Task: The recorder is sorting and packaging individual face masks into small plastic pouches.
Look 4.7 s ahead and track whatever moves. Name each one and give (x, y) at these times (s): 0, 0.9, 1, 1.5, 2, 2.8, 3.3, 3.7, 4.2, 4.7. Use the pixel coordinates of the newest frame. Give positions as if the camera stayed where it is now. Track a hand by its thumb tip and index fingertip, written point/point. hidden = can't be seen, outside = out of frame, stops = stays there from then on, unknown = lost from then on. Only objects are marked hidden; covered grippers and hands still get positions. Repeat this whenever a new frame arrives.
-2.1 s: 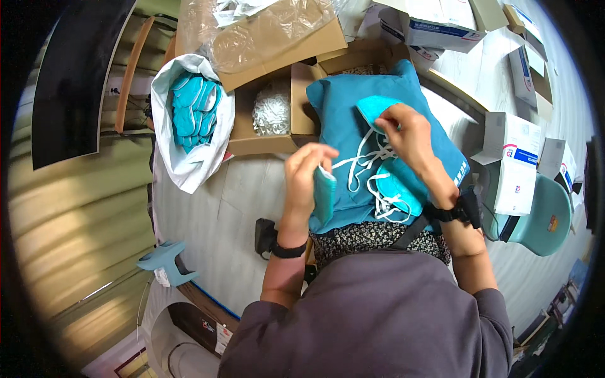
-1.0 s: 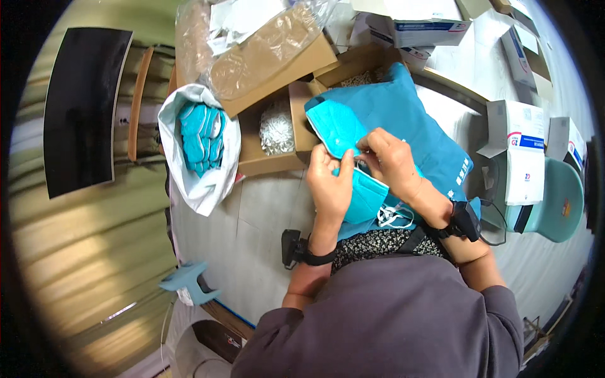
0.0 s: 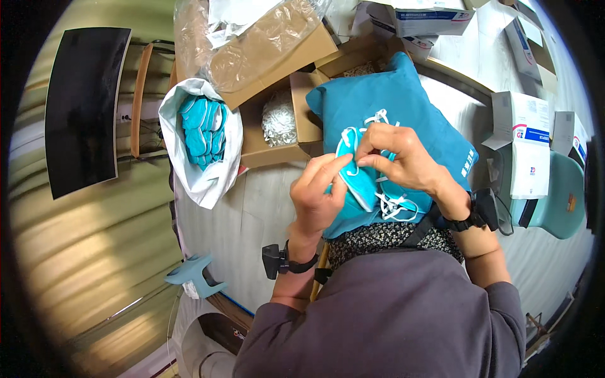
teal folded face mask: (352, 201) (335, 227) (337, 230) (349, 223) (320, 229) (354, 214) (365, 217) (350, 231) (350, 221) (349, 233)
teal folded face mask: (352, 161) (337, 177) (351, 181) (356, 189) (332, 194) (360, 208) (372, 210) (355, 225) (357, 216) (354, 228)
teal folded face mask: (402, 193) (402, 193) (402, 193) (402, 193) (402, 193) (359, 135) (359, 135) (351, 163) (338, 153) (327, 167)
bunch of white elastic straps: (380, 123) (367, 128) (358, 127) (358, 127) (368, 132) (372, 119) (372, 119) (372, 119) (372, 119) (374, 128)
left hand: (333, 168)/(346, 154) (319, 177)/(313, 173) (335, 180)/(329, 176) (347, 177)/(343, 173) (309, 185)/(312, 179) (358, 154)/(360, 160) (363, 154)/(362, 144) (338, 175)/(340, 161) (337, 159)/(343, 156) (335, 173)/(337, 170)
right hand: (364, 166)/(360, 153) (392, 137)/(384, 124) (375, 152)/(357, 122) (367, 165)/(371, 159) (395, 138)/(395, 121) (380, 146)/(390, 138) (373, 167)/(376, 161) (432, 102)/(433, 100) (379, 169)/(374, 157) (419, 104)/(417, 104)

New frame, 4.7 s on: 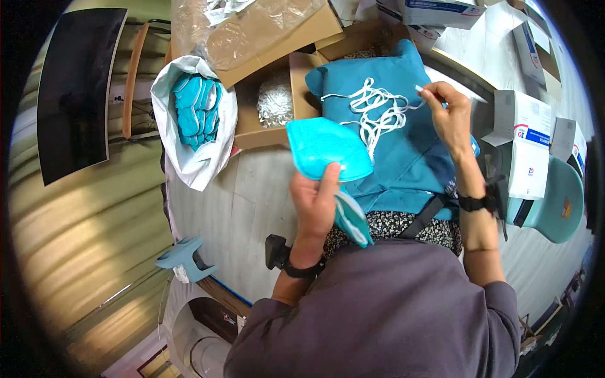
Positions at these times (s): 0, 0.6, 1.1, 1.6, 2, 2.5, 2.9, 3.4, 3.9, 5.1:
teal folded face mask: (350, 221) (335, 223) (356, 212) (349, 207) (347, 217) (315, 225) (304, 181) (304, 124) (179, 96) hidden
teal folded face mask: (355, 215) (344, 217) (367, 204) (357, 200) (354, 211) (320, 220) (305, 171) (302, 122) (178, 94) hidden
teal folded face mask: (328, 149) (373, 136) (358, 133) (335, 127) (330, 144) (326, 151) (314, 154) (314, 115) (186, 92) (186, 92)
bunch of white elastic straps: (378, 112) (375, 98) (375, 98) (375, 98) (369, 111) (368, 115) (368, 115) (368, 115) (368, 115) (236, 89)
left hand: (335, 157)/(337, 153) (359, 169)/(351, 155) (360, 158)/(342, 167) (337, 147)/(340, 141) (334, 163)/(338, 157) (318, 168)/(325, 161) (281, 126)/(313, 129) (309, 126)/(315, 126) (242, 79)/(220, 77) (245, 91)/(223, 81)
right hand: (425, 92)/(423, 92) (384, 125)/(380, 121) (359, 154)/(367, 145) (361, 159)/(365, 148) (393, 131)/(387, 123) (365, 127)/(359, 105) (338, 174)/(327, 156) (358, 127)/(359, 103) (411, 109)/(418, 74) (447, 71)/(441, 66)

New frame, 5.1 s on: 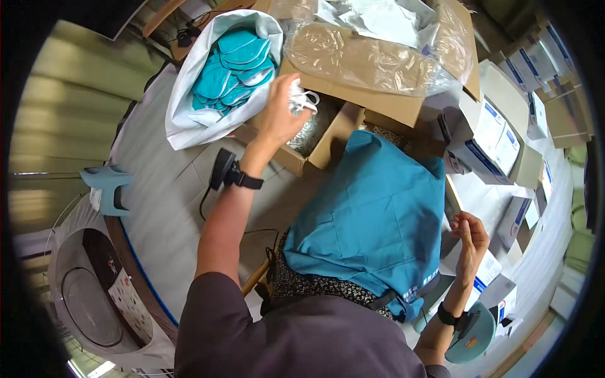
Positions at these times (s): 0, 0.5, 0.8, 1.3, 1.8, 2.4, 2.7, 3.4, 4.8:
stack of white sealed mask pouches: (490, 129) (490, 129) (484, 132) (499, 133) (498, 161) (389, 221) (384, 233) (387, 208) (387, 208)
white and blue plastic pouch: hidden hidden hidden hidden hidden (392, 226) (383, 247) (388, 266) (414, 259)
left hand: (306, 106)/(296, 79) (399, 201)/(401, 169) (395, 189)/(397, 164) (397, 187)/(399, 165) (411, 184)/(406, 159) (391, 217)/(393, 204) (389, 235)/(398, 226) (418, 252)/(414, 246) (352, 321)/(372, 307)
right hand: (465, 220)/(462, 212) (503, 143)/(500, 140) (476, 137)/(490, 144) (490, 131)/(495, 132) (514, 173)/(505, 162) (387, 274)/(384, 272) (419, 232)/(421, 226) (424, 237)/(427, 239) (414, 220)/(423, 197)

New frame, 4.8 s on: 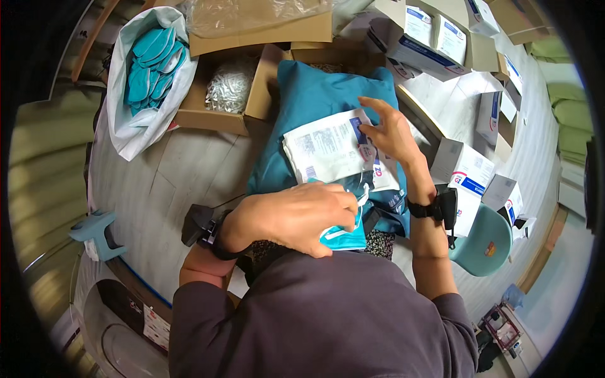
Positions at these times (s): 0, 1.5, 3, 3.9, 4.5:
white and blue plastic pouch: (380, 170) (351, 232) stops
white and blue plastic pouch: (329, 146) (373, 188) (351, 184) stops
white and blue plastic pouch: hidden hidden (332, 132) (351, 145) (358, 162)
bunch of teal masks with white straps: (342, 227) (319, 168) (235, 186) (307, 136) (319, 164)
left hand: (327, 253)/(343, 231) (361, 163)/(349, 159) (222, 116)/(233, 138) (351, 124)/(351, 111) (357, 148)/(356, 140)
right hand: (363, 129)/(364, 102) (362, 126)/(367, 131) (355, 148)/(369, 142) (371, 136)/(385, 111) (366, 135)/(370, 143)

